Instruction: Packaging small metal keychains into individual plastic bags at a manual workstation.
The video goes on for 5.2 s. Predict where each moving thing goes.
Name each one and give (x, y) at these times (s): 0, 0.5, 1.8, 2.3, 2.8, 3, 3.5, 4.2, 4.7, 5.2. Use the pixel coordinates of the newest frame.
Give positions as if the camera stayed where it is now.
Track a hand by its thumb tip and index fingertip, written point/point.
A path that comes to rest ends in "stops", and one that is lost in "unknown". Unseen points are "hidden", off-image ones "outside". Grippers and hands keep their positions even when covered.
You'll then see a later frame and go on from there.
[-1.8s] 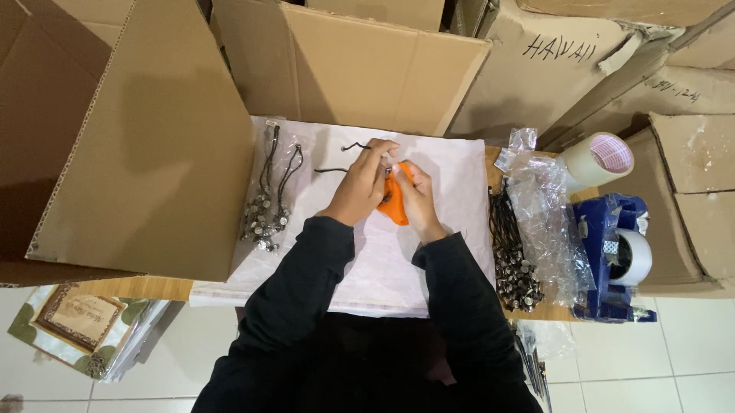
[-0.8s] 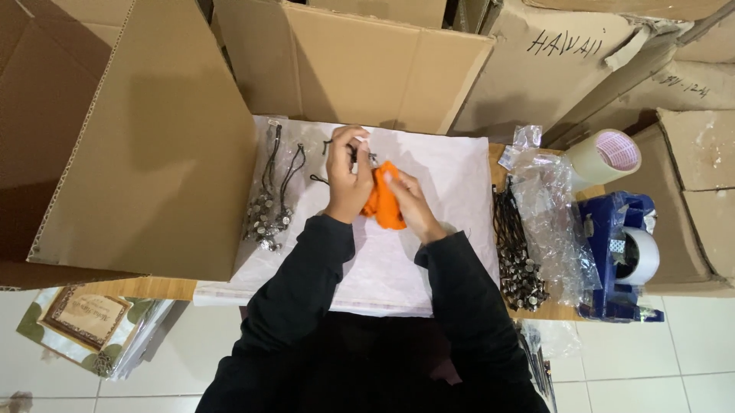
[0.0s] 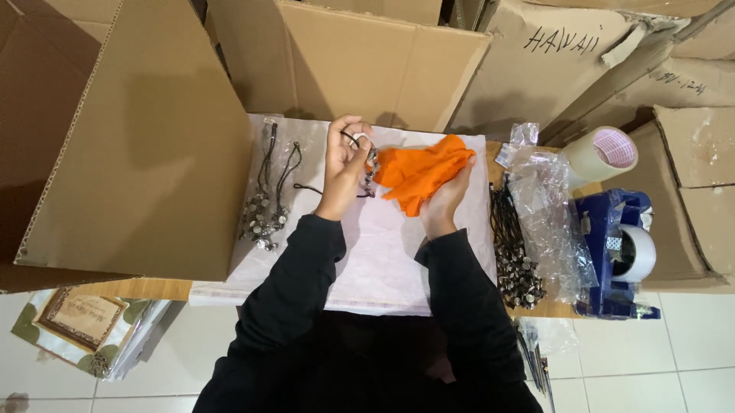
orange cloth: (423, 172) (375, 201) (398, 188) (414, 180) (382, 191) (384, 188) (392, 185) (385, 194) stops
left hand: (366, 143)/(355, 120) (373, 146)/(355, 117) (395, 162)/(393, 155) (386, 149)/(383, 150) (385, 148)/(380, 146) (385, 149)/(379, 149) (376, 142)/(372, 142) (386, 149)/(382, 149) (373, 139)/(370, 139) (372, 140)/(369, 139)
right hand: (474, 148)/(447, 148) (373, 178)/(368, 165) (421, 153)/(411, 157) (446, 150)/(439, 153) (376, 170)/(379, 156) (389, 163)/(386, 171) (406, 157)/(397, 153) (387, 168)/(384, 172) (372, 174)/(369, 170) (375, 165)/(380, 167)

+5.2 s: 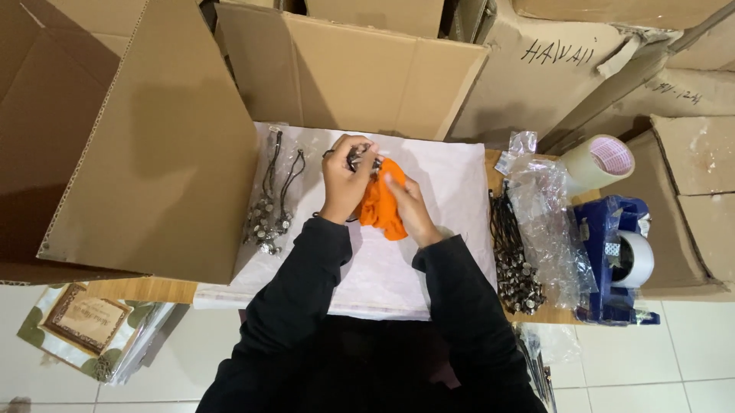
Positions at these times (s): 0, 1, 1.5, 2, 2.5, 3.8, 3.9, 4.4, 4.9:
orange cloth: (382, 201) (384, 203) (382, 207) (391, 204) (390, 203) (398, 197) (401, 195) (427, 181) (391, 196)
black cord keychain with metal beads: (363, 158) (362, 162) (363, 161) (374, 164) (374, 165) (376, 171) (376, 173) (378, 163) (372, 166)
left hand: (374, 146)/(371, 146) (372, 144)/(370, 146) (371, 146)/(371, 149) (394, 159)/(379, 158) (382, 161)/(385, 157) (392, 178)/(391, 166) (390, 180)/(388, 168) (383, 165)/(386, 157) (382, 164)/(386, 160)
right hand: (377, 171)/(382, 173) (395, 176)/(373, 174) (392, 180)/(379, 183) (400, 170)/(391, 176) (408, 168)/(401, 187) (417, 161)/(402, 158) (422, 161)/(407, 157) (464, 159)/(441, 147) (394, 171)/(393, 153)

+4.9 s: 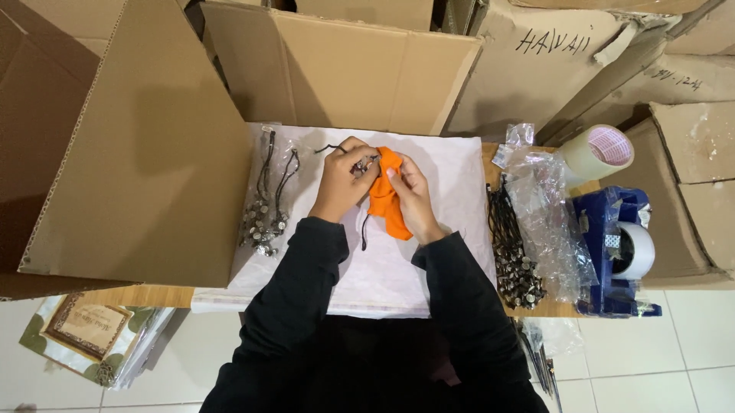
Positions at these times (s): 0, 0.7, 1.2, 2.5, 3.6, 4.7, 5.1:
black cord keychain with metal beads: (365, 164) (374, 166) (383, 165) (373, 167) (369, 165) (366, 161) (371, 166)
right hand: (388, 169)/(386, 150) (395, 162)/(392, 157) (412, 152)/(401, 169) (391, 165)/(388, 158) (391, 163)/(393, 165) (391, 161)/(387, 151) (395, 165)/(390, 159)

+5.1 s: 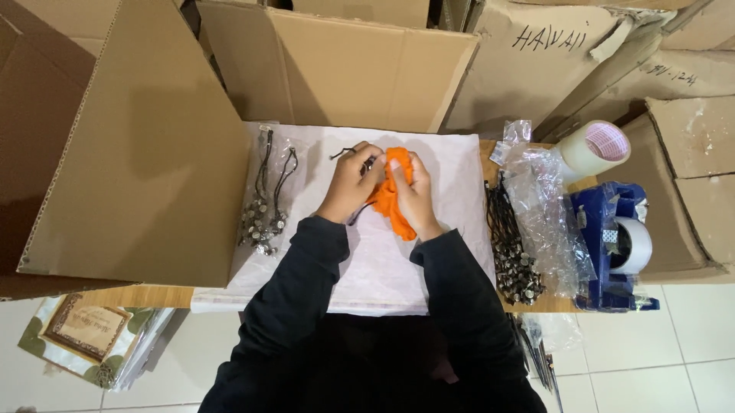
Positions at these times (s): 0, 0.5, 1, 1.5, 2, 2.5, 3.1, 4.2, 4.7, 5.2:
left hand: (383, 157)/(386, 160) (383, 155)/(384, 163) (377, 154)/(381, 163) (376, 151)/(380, 162) (364, 143)/(371, 154) (388, 161)/(384, 149) (393, 163)/(392, 153) (393, 160)/(391, 154) (392, 164)/(395, 157) (392, 162)/(396, 159)
right hand: (394, 163)/(389, 157) (410, 155)/(397, 161) (391, 160)/(386, 148) (401, 161)/(398, 158) (397, 154)/(398, 151) (399, 153)/(393, 166) (402, 153)/(391, 166) (408, 145)/(400, 152) (393, 160)/(390, 170) (409, 155)/(414, 144)

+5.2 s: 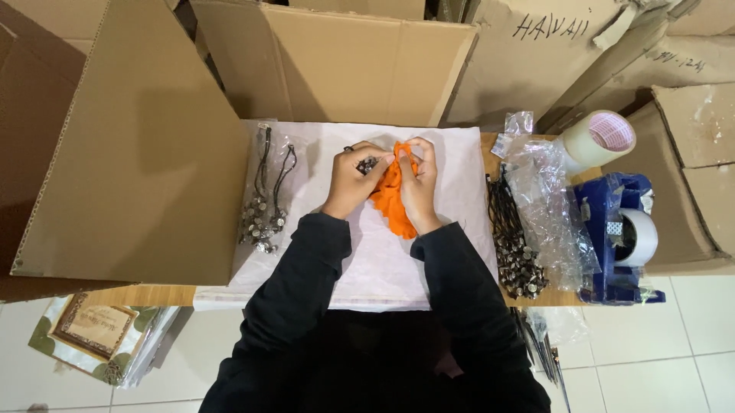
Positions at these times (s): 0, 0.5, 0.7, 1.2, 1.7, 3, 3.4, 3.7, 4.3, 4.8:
orange cloth: (393, 193) (389, 193) (392, 193) (409, 184) (402, 196) (396, 196) (399, 195) (398, 195) stops
black cord keychain with metal beads: (369, 164) (359, 153) (367, 157) (376, 161) (380, 168) (374, 166) (377, 165) (374, 164) (367, 165) (361, 152)
left hand: (390, 158)/(394, 154) (372, 145)/(376, 140) (382, 154)/(388, 144) (391, 159)/(394, 155) (393, 167)/(400, 163) (379, 159)/(388, 154) (387, 166)/(393, 158) (386, 164)/(391, 157) (383, 167)/(387, 155) (370, 150)/(375, 139)
right hand: (408, 149)/(412, 139) (389, 158)/(386, 149) (391, 156)/(387, 147) (433, 139)/(421, 131) (407, 150)/(398, 155) (390, 159)/(392, 156) (399, 153)/(399, 152) (406, 151)/(399, 143) (394, 156)/(384, 143) (390, 159)/(383, 153)

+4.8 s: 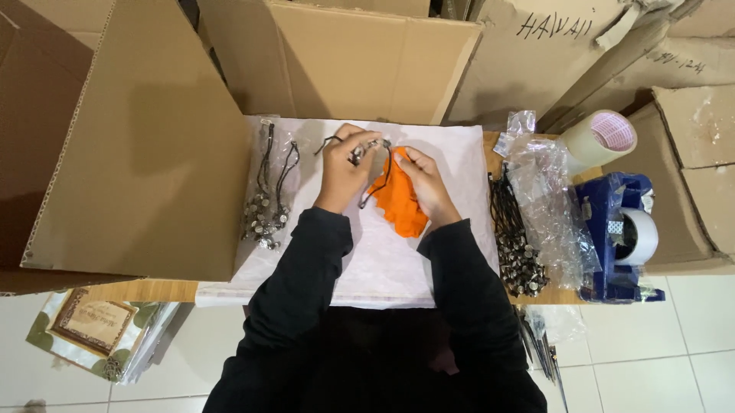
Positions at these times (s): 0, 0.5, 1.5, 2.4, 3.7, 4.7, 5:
black cord keychain with metal beads: (366, 149) (372, 157) (383, 154) (361, 150) (360, 154) (357, 155) (352, 149)
left hand: (375, 146)/(381, 136) (379, 151)/(385, 148) (384, 156)/(388, 159) (375, 146)/(377, 142) (380, 151)/(382, 149) (370, 146)/(375, 149) (359, 142)/(364, 142)
right hand: (394, 156)/(387, 150) (381, 164)/(380, 151) (406, 150)/(404, 146) (390, 155)/(384, 173) (390, 160)/(391, 142) (382, 167)/(374, 169) (382, 164)/(385, 151)

